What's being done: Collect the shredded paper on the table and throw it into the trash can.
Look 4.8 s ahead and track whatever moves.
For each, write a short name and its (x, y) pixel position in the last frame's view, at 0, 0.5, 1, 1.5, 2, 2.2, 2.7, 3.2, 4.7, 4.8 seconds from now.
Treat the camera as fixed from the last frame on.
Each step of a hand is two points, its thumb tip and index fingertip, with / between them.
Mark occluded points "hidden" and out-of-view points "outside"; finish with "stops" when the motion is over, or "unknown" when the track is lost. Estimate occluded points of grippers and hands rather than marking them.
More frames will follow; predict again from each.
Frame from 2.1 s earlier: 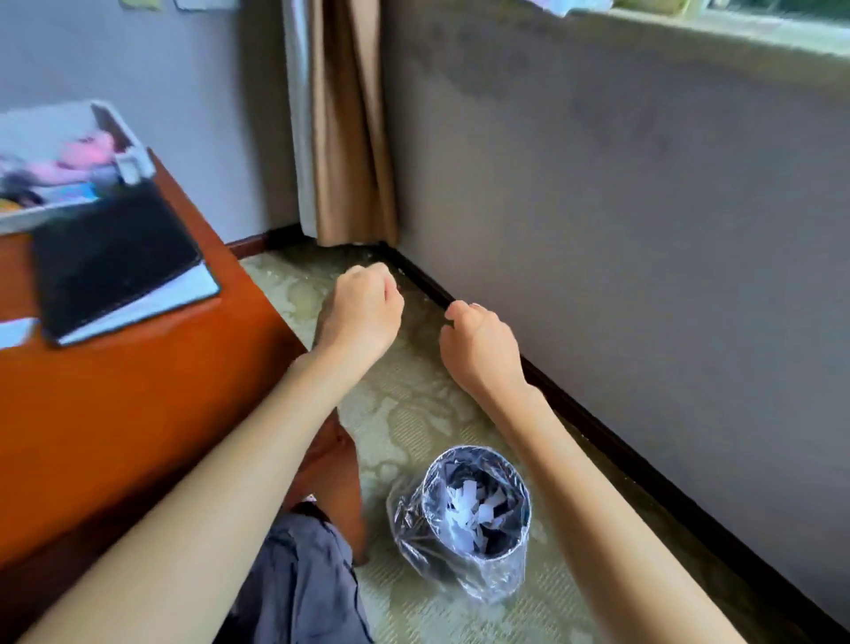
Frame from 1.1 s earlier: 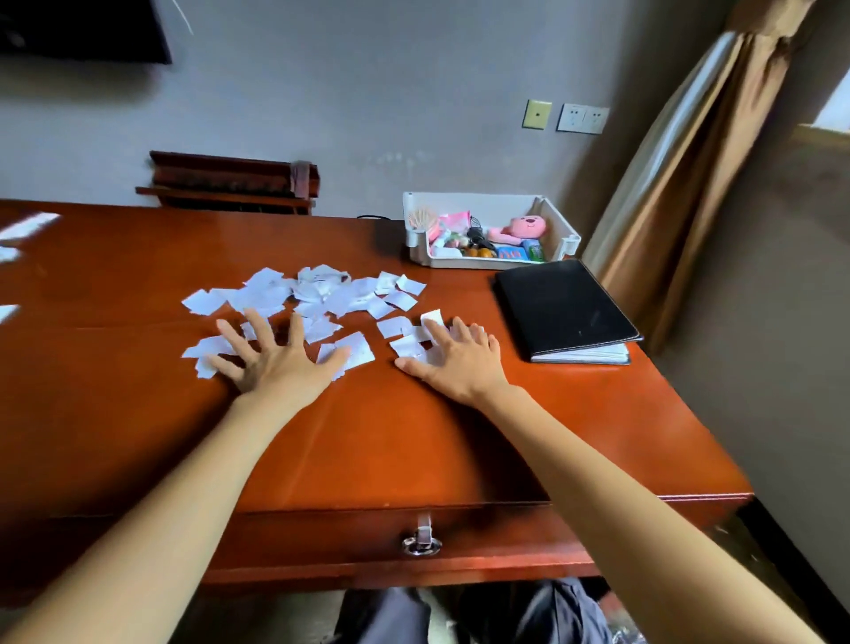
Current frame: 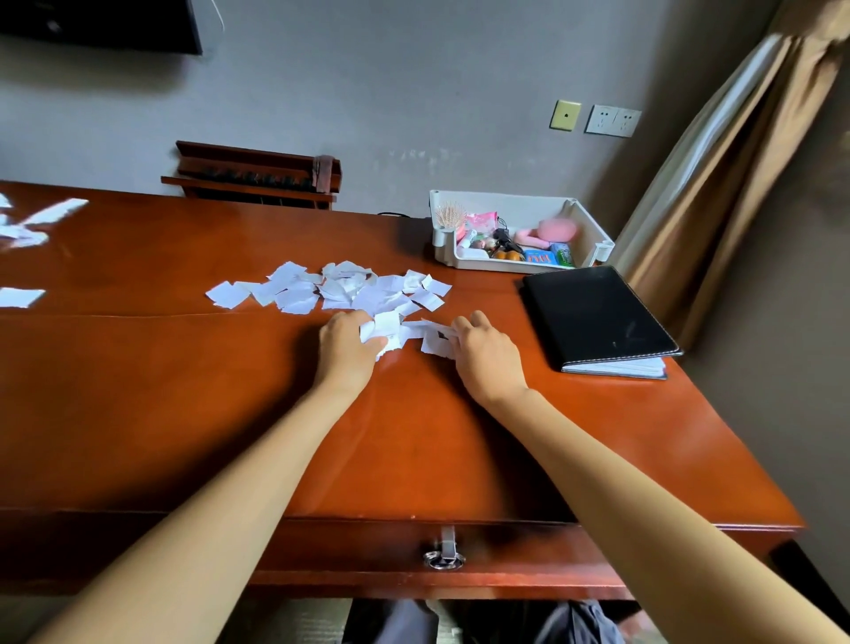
bunch of white paper scraps: (381, 329) (406, 302) (578, 298) outside outside outside outside outside hidden hidden
bunch of white paper scraps: (445, 340) (490, 311) (646, 316) outside outside outside outside outside hidden hidden
left hand: (378, 334)/(366, 318) (404, 312)/(394, 323) (570, 302)/(571, 280) outside outside outside outside outside (411, 350)/(386, 351) (377, 336)/(376, 324)
right hand: (459, 335)/(458, 329) (494, 308)/(497, 324) (649, 322)/(676, 351) outside outside outside outside outside (482, 372)/(472, 322) (461, 355)/(457, 307)

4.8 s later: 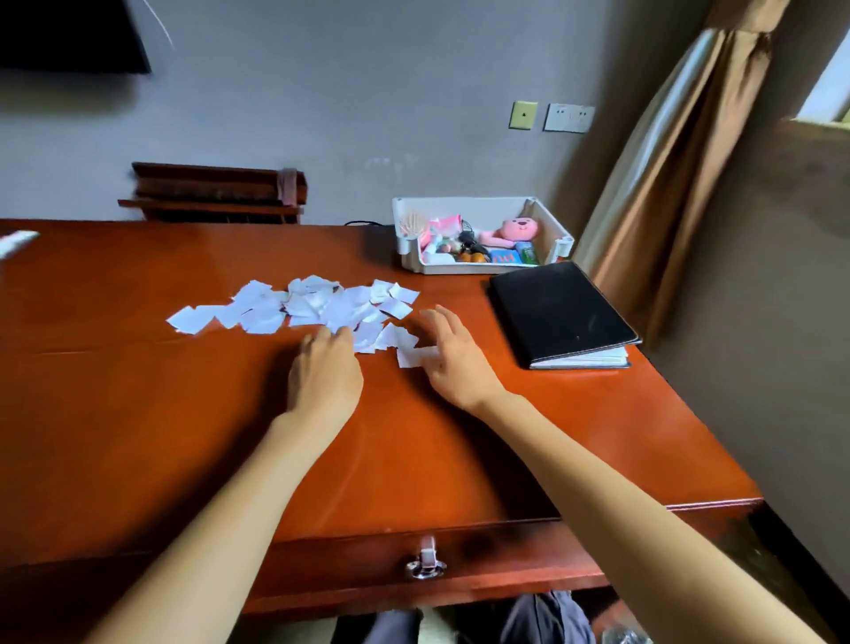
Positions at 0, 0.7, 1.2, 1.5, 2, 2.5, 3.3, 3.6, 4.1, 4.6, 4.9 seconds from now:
bunch of white paper scraps: (336, 307) (346, 310) (360, 315) (366, 307) (428, 296) (818, 393) outside outside outside outside hidden
bunch of white paper scraps: (412, 351) (408, 320) (415, 321) (424, 332) (508, 299) outside outside outside outside outside hidden
left hand: (343, 348)/(342, 336) (349, 317)/(340, 302) (346, 303)/(341, 297) (352, 304)/(350, 303) (419, 293)/(420, 297) (786, 389)/(799, 404) (764, 641)/(776, 640) outside outside/(703, 642) (731, 626)/(723, 619) (820, 515)/(819, 521)
right hand: (429, 360)/(422, 313) (394, 325)/(397, 311) (393, 343)/(405, 310) (416, 334)/(428, 323) (508, 298)/(506, 315) outside/(828, 426) outside outside outside outside outside

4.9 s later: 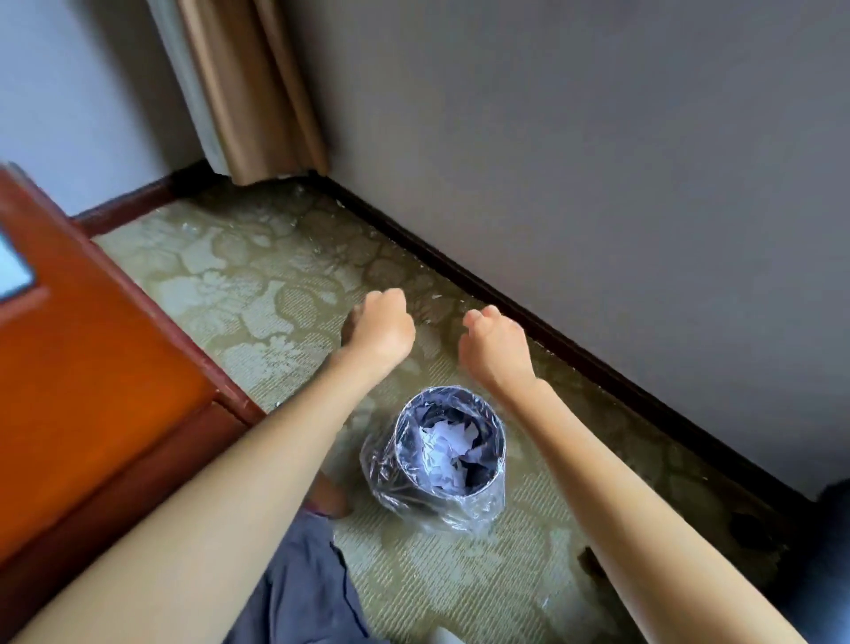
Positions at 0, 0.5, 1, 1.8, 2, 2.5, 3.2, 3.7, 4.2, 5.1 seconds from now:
bunch of white paper scraps: outside outside outside outside outside outside hidden outside (443, 380) (420, 411)
bunch of white paper scraps: outside outside outside outside outside outside outside (35, 205) (478, 384) (451, 428)
left hand: (386, 308)/(397, 308) outside outside outside outside outside unknown
right hand: (475, 331)/(472, 325) outside outside outside outside outside outside (62, 221)/(124, 284) (479, 386)/(491, 410) (449, 432)/(454, 429)

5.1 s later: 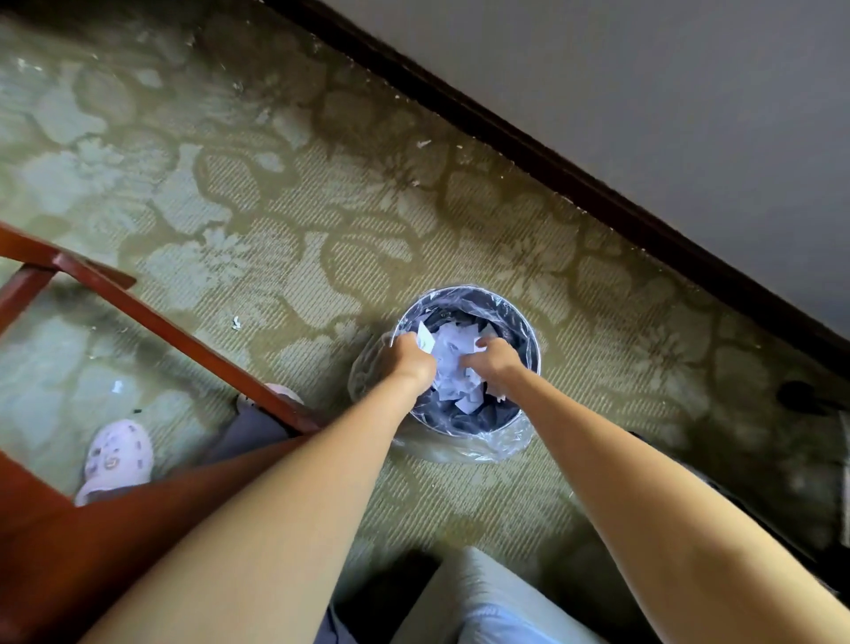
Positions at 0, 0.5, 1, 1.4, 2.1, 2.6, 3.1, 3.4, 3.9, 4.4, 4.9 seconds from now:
bunch of white paper scraps: (422, 341) (442, 362) hidden hidden hidden hidden hidden hidden hidden hidden hidden
left hand: (422, 367)/(416, 345) (408, 378)/(406, 327) (336, 301)/(367, 259) unknown
right hand: (464, 360)/(470, 351) (483, 359)/(486, 338) (503, 297)/(490, 270) unknown

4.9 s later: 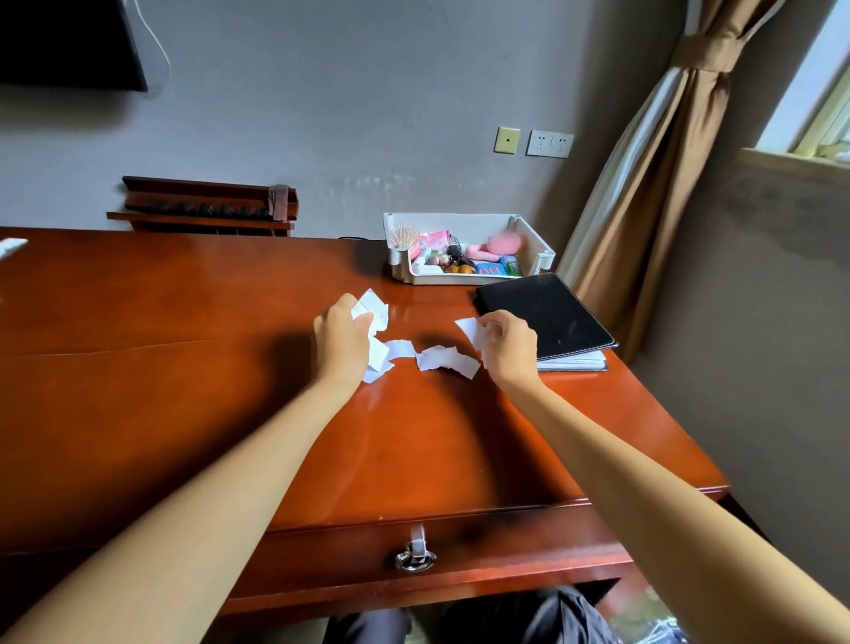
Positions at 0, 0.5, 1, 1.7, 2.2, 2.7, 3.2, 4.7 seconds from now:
bunch of white paper scraps: (372, 329) (383, 337) (542, 291) outside outside outside outside hidden
bunch of white paper scraps: (474, 332) (484, 362) (601, 326) outside outside outside outside hidden
left hand: (359, 307)/(356, 310) (369, 331)/(363, 326) (522, 290)/(520, 280) (844, 617)/outside outside outside (733, 630)/(738, 628) (404, 358)/(406, 330)
right hand: (499, 332)/(487, 316) (502, 353)/(489, 347) (637, 332)/(615, 312) outside outside outside outside (429, 365)/(435, 343)

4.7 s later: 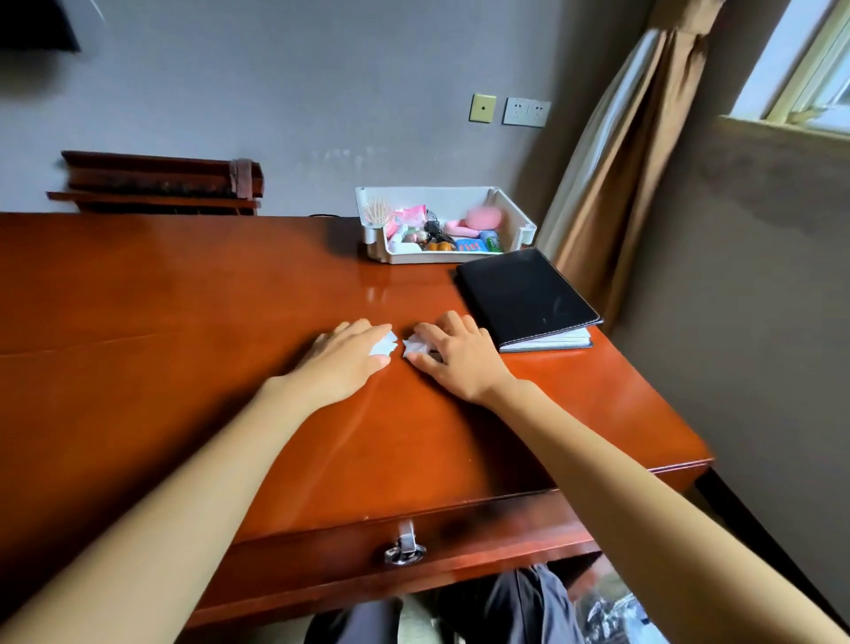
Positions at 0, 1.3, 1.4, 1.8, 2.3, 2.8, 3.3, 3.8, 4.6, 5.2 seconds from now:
bunch of white paper scraps: (384, 345) (742, 381) (793, 431) (773, 576) (688, 623) (699, 631) hidden hidden hidden hidden
bunch of white paper scraps: (418, 347) (769, 364) (808, 412) (798, 589) outside outside hidden hidden hidden hidden
left hand: (383, 344)/(383, 314) (713, 375)/(730, 366) (767, 430)/(785, 423) (757, 573)/(764, 576) (671, 614)/(661, 604) (681, 616)/(675, 596) (766, 500)/(764, 499) (590, 313)/(575, 310) outside outside
right hand: (410, 349)/(415, 325) (758, 353)/(766, 391) (803, 404)/(802, 440) (797, 583)/(797, 611) outside outside (823, 584)/(813, 574) (707, 357)/(699, 368) (142, 236)/(143, 259) outside

